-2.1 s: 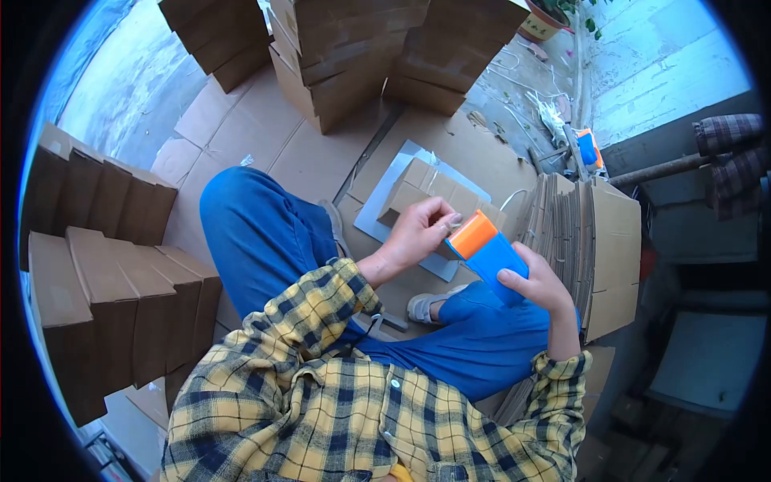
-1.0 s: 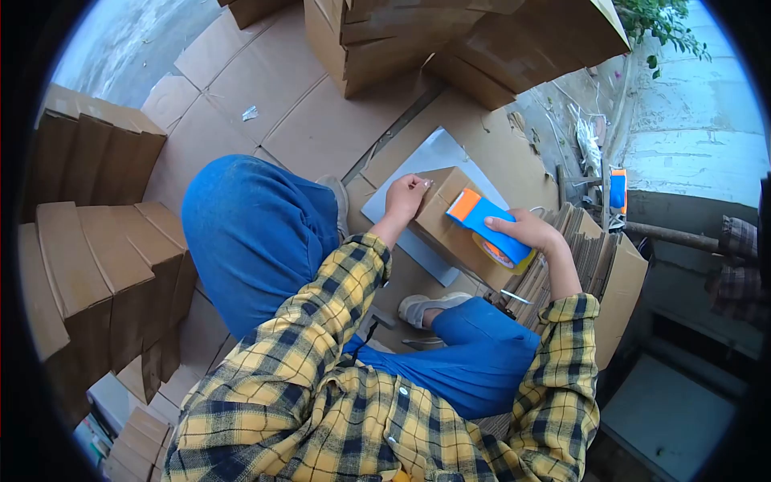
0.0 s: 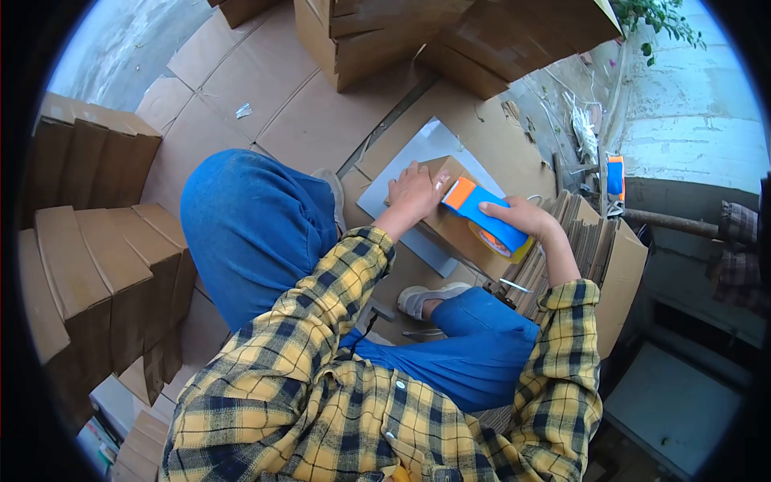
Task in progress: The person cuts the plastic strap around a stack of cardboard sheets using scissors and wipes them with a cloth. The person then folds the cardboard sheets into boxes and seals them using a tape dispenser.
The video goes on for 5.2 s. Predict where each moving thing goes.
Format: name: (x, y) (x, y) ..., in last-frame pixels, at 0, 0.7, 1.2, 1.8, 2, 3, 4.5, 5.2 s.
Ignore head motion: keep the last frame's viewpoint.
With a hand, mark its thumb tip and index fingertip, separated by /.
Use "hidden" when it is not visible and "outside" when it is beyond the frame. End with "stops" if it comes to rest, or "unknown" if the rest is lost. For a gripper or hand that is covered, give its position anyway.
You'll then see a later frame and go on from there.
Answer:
blue and orange tape dispenser: (487, 217) (516, 256) (516, 255) (507, 259) (509, 275) (507, 298) (513, 308) (500, 282)
brown cardboard box: (458, 214) (467, 220) (466, 223) (468, 220) (469, 217) (479, 225) (493, 235) (486, 234)
left hand: (446, 176)/(424, 171) (444, 176)/(429, 170) (463, 263)/(479, 222) (475, 211)/(484, 177) (475, 207)/(481, 171) (484, 225)/(493, 190) (498, 262)/(513, 234) unknown
right hand: (482, 207)/(494, 215) (519, 251)/(526, 259) (515, 246)/(526, 253) (508, 248)/(505, 260) (519, 272)/(513, 283) (514, 294)/(511, 301) (521, 306)/(516, 309) (504, 273)/(505, 278)

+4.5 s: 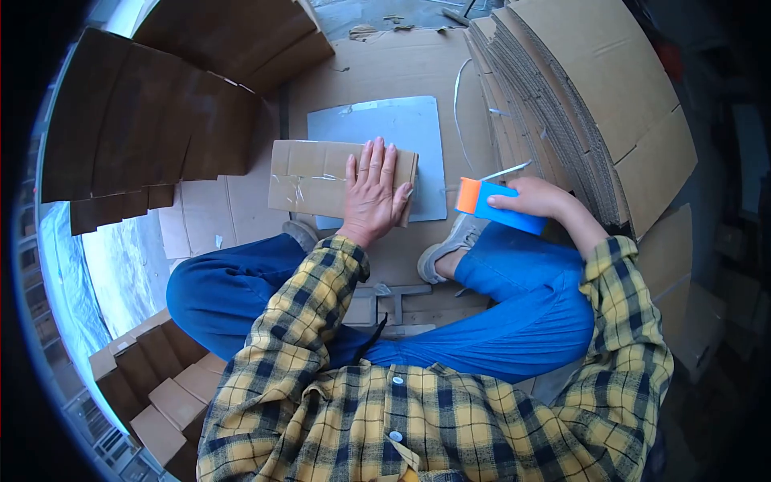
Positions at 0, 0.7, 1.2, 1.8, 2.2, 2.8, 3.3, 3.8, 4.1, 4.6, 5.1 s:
blue and orange tape dispenser: (500, 205) (464, 188) (635, 105) (638, 114) stops
brown cardboard box: (343, 181) (346, 178) (347, 176) (344, 179) (349, 186) (350, 177) (352, 175) (353, 176) (355, 172) (360, 167) (291, 99)
right hand: (490, 201)/(510, 201) (442, 182)/(470, 178) (626, 106)/(651, 123) (399, 138)/(428, 120) (426, 152)/(423, 153) (431, 137)/(437, 135) (387, 146)/(409, 128) (386, 143)/(405, 129) (387, 141)/(410, 127) (414, 137)/(427, 143) (382, 107)/(398, 80)

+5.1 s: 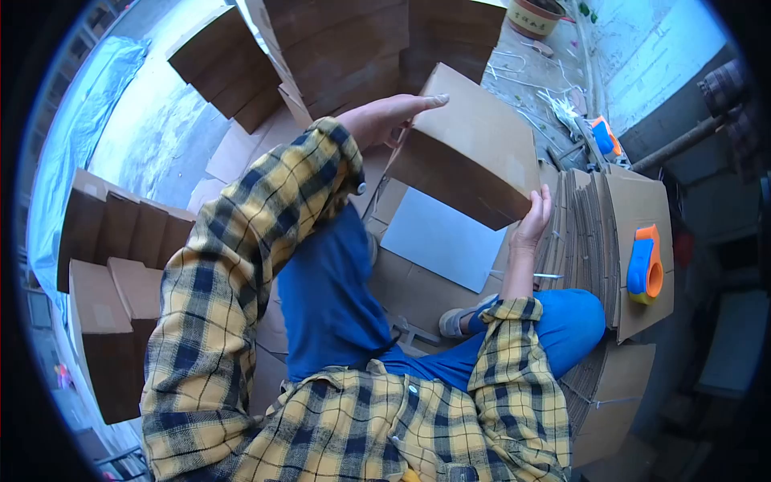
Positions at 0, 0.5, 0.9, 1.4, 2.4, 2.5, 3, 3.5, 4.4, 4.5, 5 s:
brown cardboard box: (467, 145) (385, 195) (294, 213) (302, 191) (312, 177) stops
gray square board: (443, 237) (443, 237) (443, 237) (443, 237) (443, 237) (443, 237) (445, 203) (442, 217) (445, 235) stops
small folding stool: (412, 335) (428, 336) (442, 337) (460, 337) (389, 361) (390, 358) (402, 355) stops
left hand: (450, 96)/(436, 115) (349, 202)/(345, 196) (272, 251)/(255, 249) (287, 221)/(270, 230) (365, 268)/(356, 263) (365, 268)/(356, 264) (391, 238)/(386, 227) (385, 248)/(378, 242) (213, 286)/(252, 237) (166, 382)/(173, 291) unknown
right hand: (537, 192)/(543, 183) (436, 190)/(442, 184) (336, 198)/(336, 182) (405, 310)/(407, 308) (379, 365)/(386, 375) (381, 360)/(388, 371) (486, 271)/(490, 273) (481, 282)/(486, 283) (380, 353)/(382, 337) (468, 381)/(471, 363) unknown

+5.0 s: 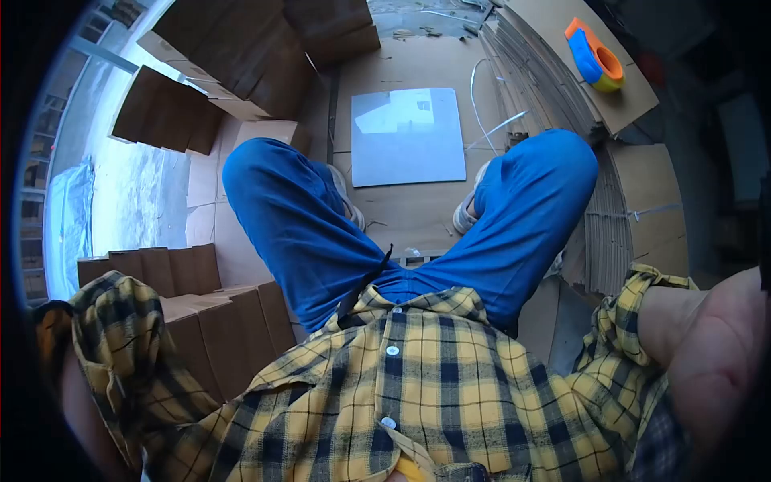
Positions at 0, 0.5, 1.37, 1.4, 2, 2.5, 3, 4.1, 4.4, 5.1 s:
blue and orange tape dispenser: (594, 55) (594, 55) (594, 55) (594, 55) (594, 55) (594, 55) (594, 55) (646, 98) (669, 161) (659, 208)
brown cardboard box blank: (584, 54) (584, 54) (584, 54) (584, 54) (584, 54) (584, 54) (584, 54) (563, 43) outside (376, 132)

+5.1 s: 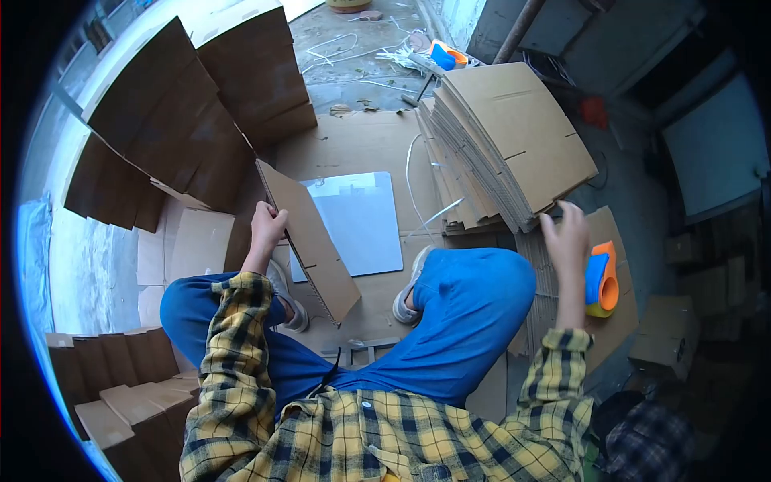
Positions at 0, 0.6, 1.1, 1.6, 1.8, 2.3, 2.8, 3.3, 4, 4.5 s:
brown cardboard box blank: (308, 241) (304, 232) (298, 233) (303, 237) (306, 231) (317, 218) (327, 215) (325, 216) stops
left hand: (283, 210)/(274, 213) (298, 215)/(291, 217) (294, 220)/(289, 225) (295, 222)/(275, 213) (296, 224)/(270, 209) (265, 231)/(249, 202) (286, 237)/(275, 213) (297, 232)/(280, 212) (287, 218)/(281, 217) (304, 226)/(282, 197)
right hand: (546, 217)/(564, 202) (439, 188)/(441, 165) (306, 261)/(334, 251) (321, 249)/(330, 239) (331, 235)/(337, 227) (368, 189)/(381, 195) (375, 171)/(390, 179) (356, 197)/(367, 203) (337, 224)/(362, 221) (345, 202)/(371, 176)

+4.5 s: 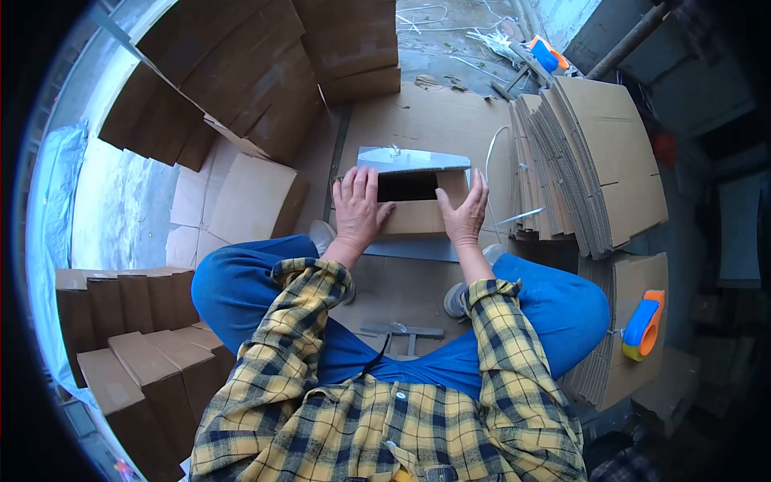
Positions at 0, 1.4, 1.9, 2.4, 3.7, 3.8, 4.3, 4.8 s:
brown cardboard box blank: (410, 201) (420, 201) (422, 201) stops
left hand: (388, 204)/(372, 168) (417, 236)/(392, 214) (429, 232)/(410, 194) (430, 232)/(410, 195) (427, 231)/(413, 197) stops
right hand: (439, 188)/(474, 168) (419, 145)/(418, 138) (464, 145)/(466, 150) (483, 151)/(480, 163) (437, 197)/(457, 175) (437, 196)/(457, 174) (659, 318)/(671, 313) (638, 319)/(647, 329)

